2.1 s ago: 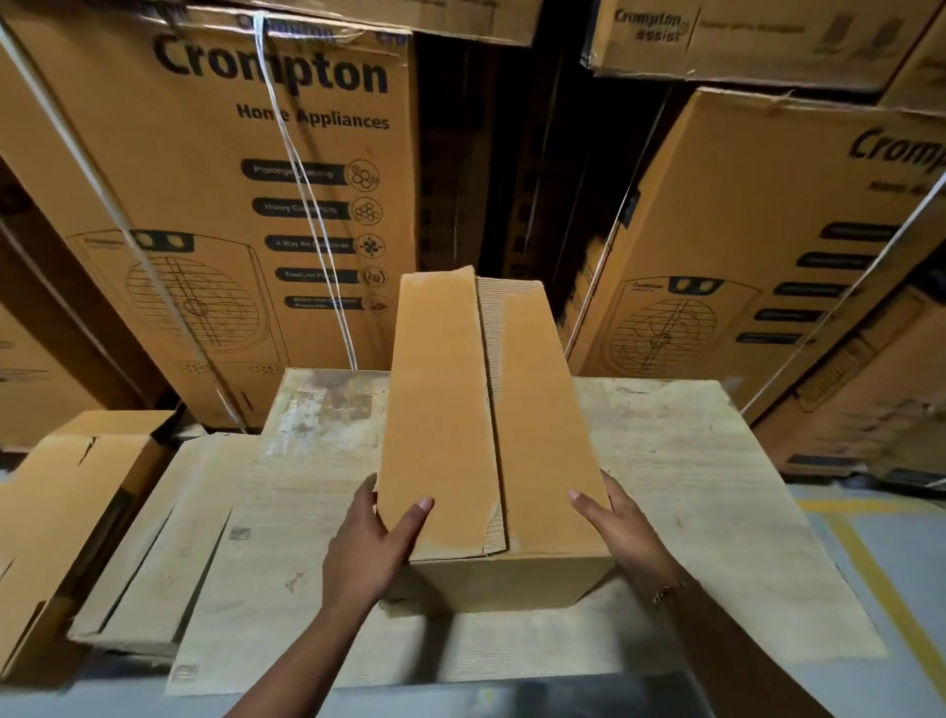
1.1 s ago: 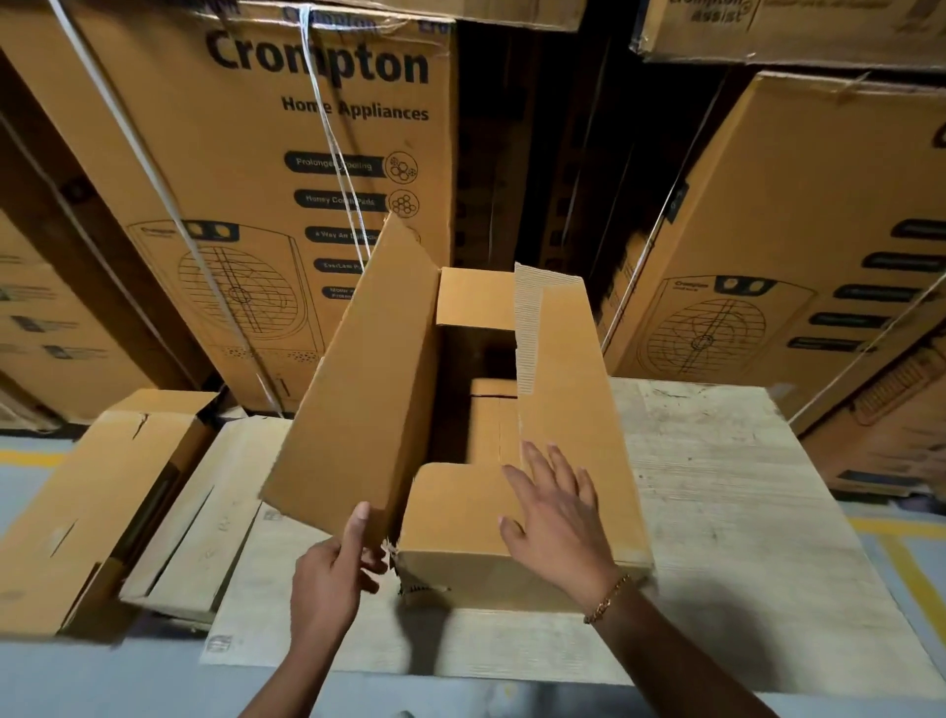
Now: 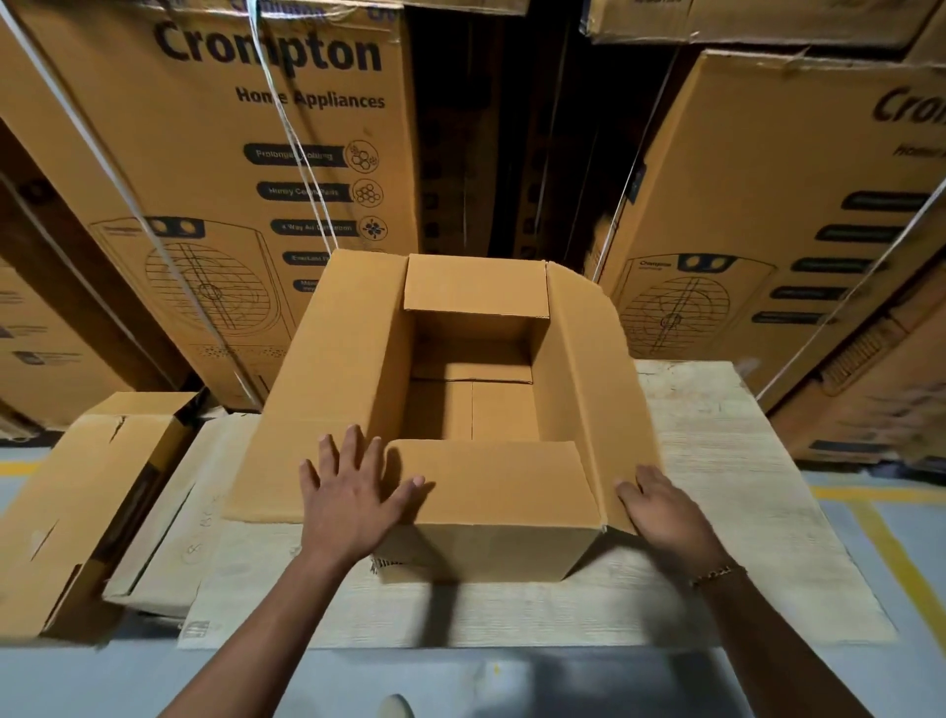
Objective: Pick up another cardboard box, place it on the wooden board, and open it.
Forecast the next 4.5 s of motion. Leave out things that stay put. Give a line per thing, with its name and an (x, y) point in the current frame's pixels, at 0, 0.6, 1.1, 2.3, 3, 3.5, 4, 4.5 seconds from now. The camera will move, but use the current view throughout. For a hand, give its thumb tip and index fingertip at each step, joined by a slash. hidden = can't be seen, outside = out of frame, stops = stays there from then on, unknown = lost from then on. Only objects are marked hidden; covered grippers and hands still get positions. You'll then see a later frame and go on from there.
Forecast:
plain brown cardboard box: (473, 415) (478, 418) (487, 425) (472, 409) (463, 386) (461, 405) (474, 407) (477, 442)
left hand: (417, 472)/(379, 437) (468, 435)/(430, 434) (442, 535)/(441, 498) (439, 344)/(419, 306) (456, 319)/(431, 299) (448, 325)/(428, 312) (444, 344)/(426, 309) (425, 423)/(404, 370)
right hand: (618, 479)/(633, 470) (585, 462)/(593, 476) (558, 509)/(580, 443) (498, 369)/(513, 350) (486, 272)/(500, 238) (491, 279)/(498, 261) (533, 345)/(543, 301) (589, 395)/(633, 376)

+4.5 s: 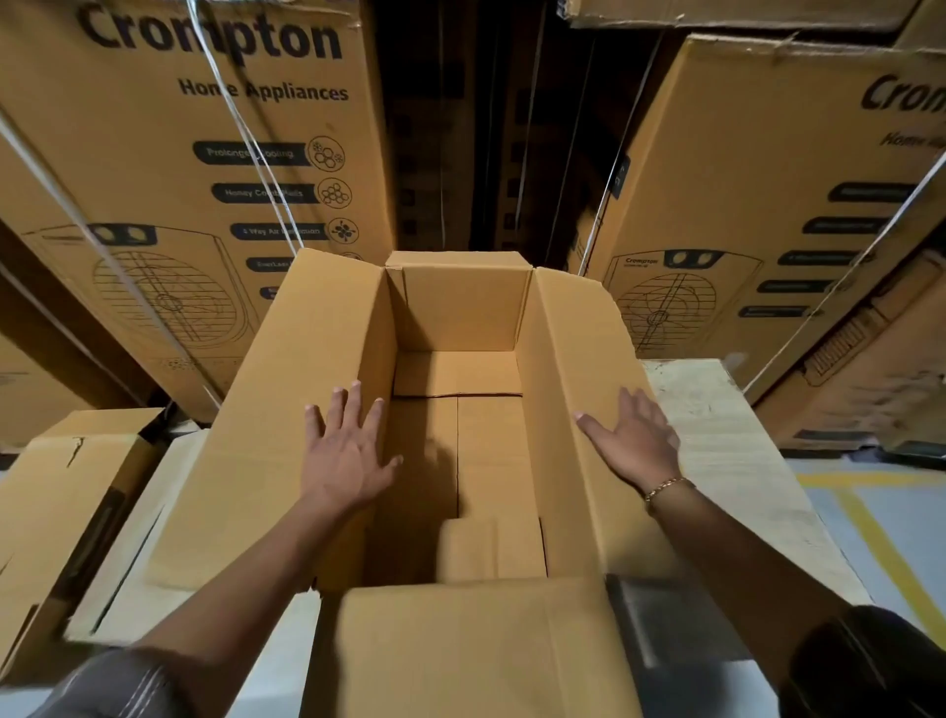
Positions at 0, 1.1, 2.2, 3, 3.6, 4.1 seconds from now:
plain brown cardboard box: (461, 466) (346, 498) (348, 508) (339, 510) (304, 531) (386, 515)
left hand: (404, 449)/(378, 391) (280, 459)/(294, 485) (248, 496)/(287, 520) (204, 514)/(215, 468) (167, 487)/(176, 465) (353, 465)/(377, 448)
right hand: (579, 410)/(625, 386) (368, 380)/(380, 399) (491, 388)/(481, 383) (357, 463)/(364, 491) (410, 514)/(448, 507) (508, 711)/(534, 601)

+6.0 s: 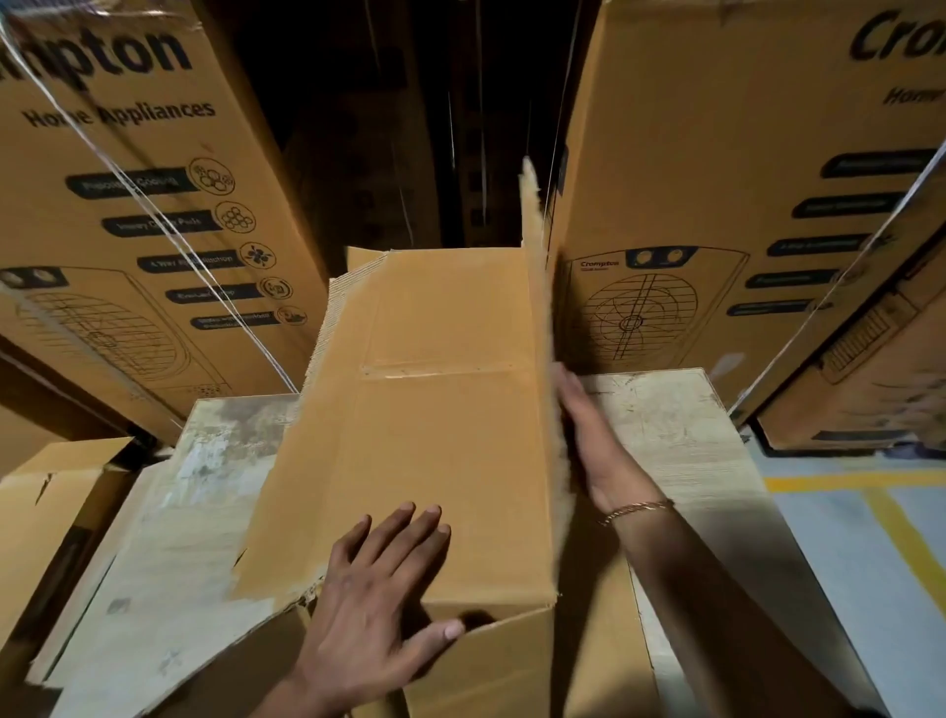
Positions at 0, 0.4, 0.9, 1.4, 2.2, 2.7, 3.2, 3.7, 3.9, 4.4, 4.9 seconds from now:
plain brown cardboard box: (443, 503) (450, 499) (422, 496) (432, 505) (443, 513) (442, 512) (434, 515) (407, 535) (390, 528) (410, 638) (432, 699)
left hand: (463, 618)/(451, 531) (447, 515)/(449, 506) (287, 555)/(268, 547) (310, 518)/(280, 592) (449, 484)/(448, 525) (407, 589)/(404, 541) (274, 631)/(257, 593) (223, 657)/(221, 645) (193, 657)/(189, 647) outside outside
right hand: (553, 356)/(532, 364) (450, 416)/(504, 356) (489, 380)/(493, 319) (543, 310)/(543, 318) (537, 375)/(542, 375) (570, 528)/(570, 508) (585, 650)/(615, 648) (562, 689)/(576, 672) (562, 692)/(572, 675) outside outside

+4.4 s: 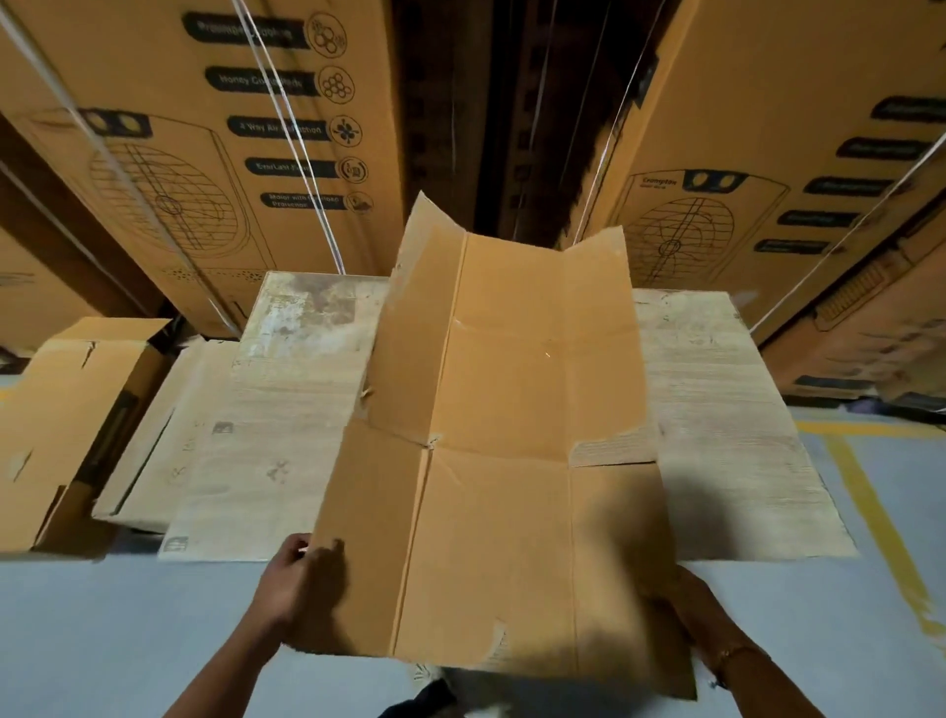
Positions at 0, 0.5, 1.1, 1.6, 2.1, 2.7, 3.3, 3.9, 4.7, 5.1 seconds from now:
plain brown cardboard box: (500, 456) (506, 454) (338, 511) outside outside outside outside outside outside outside
left hand: (332, 556)/(327, 552) (371, 594)/(365, 591) outside outside outside outside outside outside outside outside
right hand: (634, 588)/(644, 570) (689, 604)/(696, 586) (556, 620)/(555, 615) outside outside outside outside outside outside outside

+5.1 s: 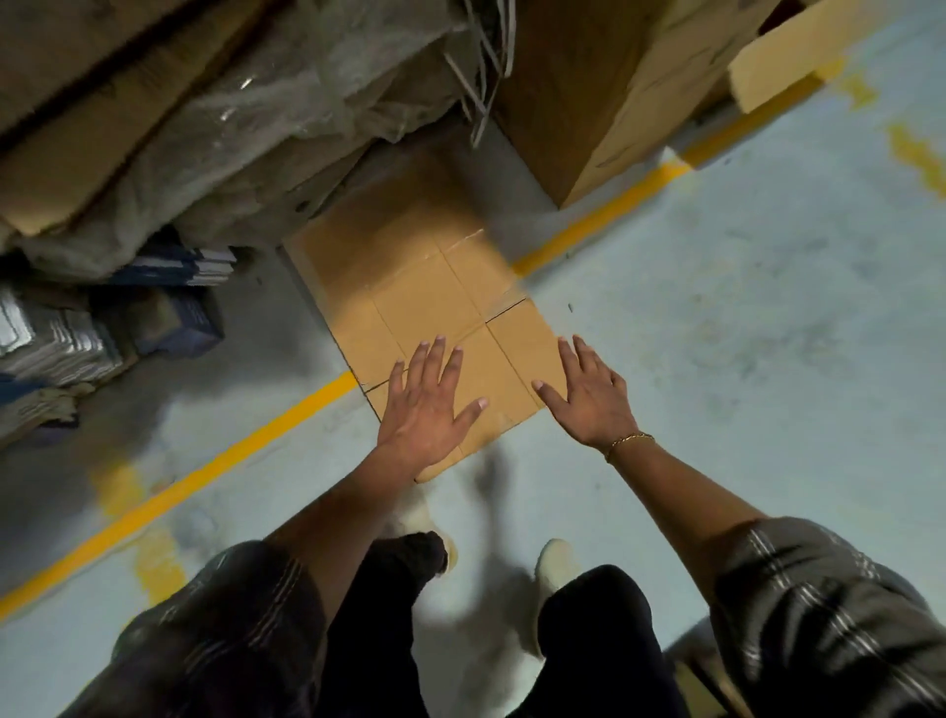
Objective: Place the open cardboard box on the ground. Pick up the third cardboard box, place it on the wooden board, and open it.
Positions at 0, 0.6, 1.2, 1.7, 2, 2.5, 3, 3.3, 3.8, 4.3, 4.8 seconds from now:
left hand: (480, 394)/(452, 345) (917, 562)/(878, 472) outside outside outside outside outside outside unknown
right hand: (539, 377)/(563, 339) outside outside outside outside outside outside outside unknown

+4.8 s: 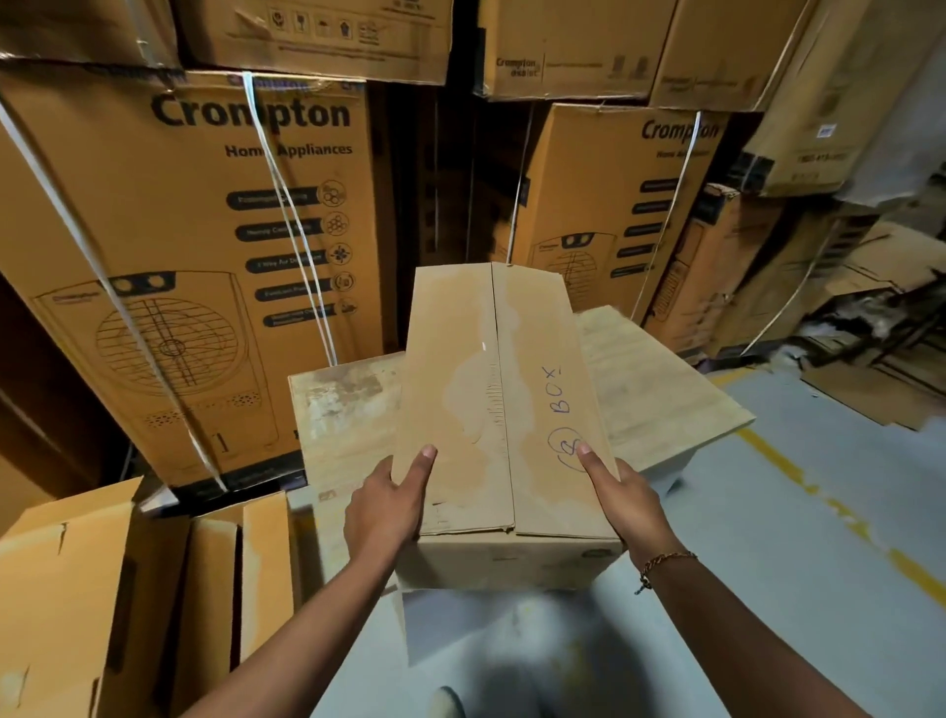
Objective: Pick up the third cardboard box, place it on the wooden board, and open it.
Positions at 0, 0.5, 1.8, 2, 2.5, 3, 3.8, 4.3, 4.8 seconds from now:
pale cardboard box with handwritten BOX: (503, 422) (557, 379) (573, 331) (571, 335) (566, 339) (576, 341) (562, 340) (575, 353) (567, 347)
left hand: (428, 443)/(389, 452) (515, 400)/(484, 413) (535, 368)/(512, 387) (536, 367)/(510, 377) (540, 366)/(517, 379) (561, 378)/(524, 363) (495, 395)/(484, 390) (519, 386)/(487, 385) (518, 378)/(488, 363)
right hand: (584, 437)/(595, 449) (611, 392)/(615, 409) (628, 320)/(616, 287) (660, 323)/(648, 300) (612, 343)/(621, 356) (617, 348)/(618, 333) (595, 311)/(595, 338) (651, 410)/(610, 383) (628, 405)/(631, 407)

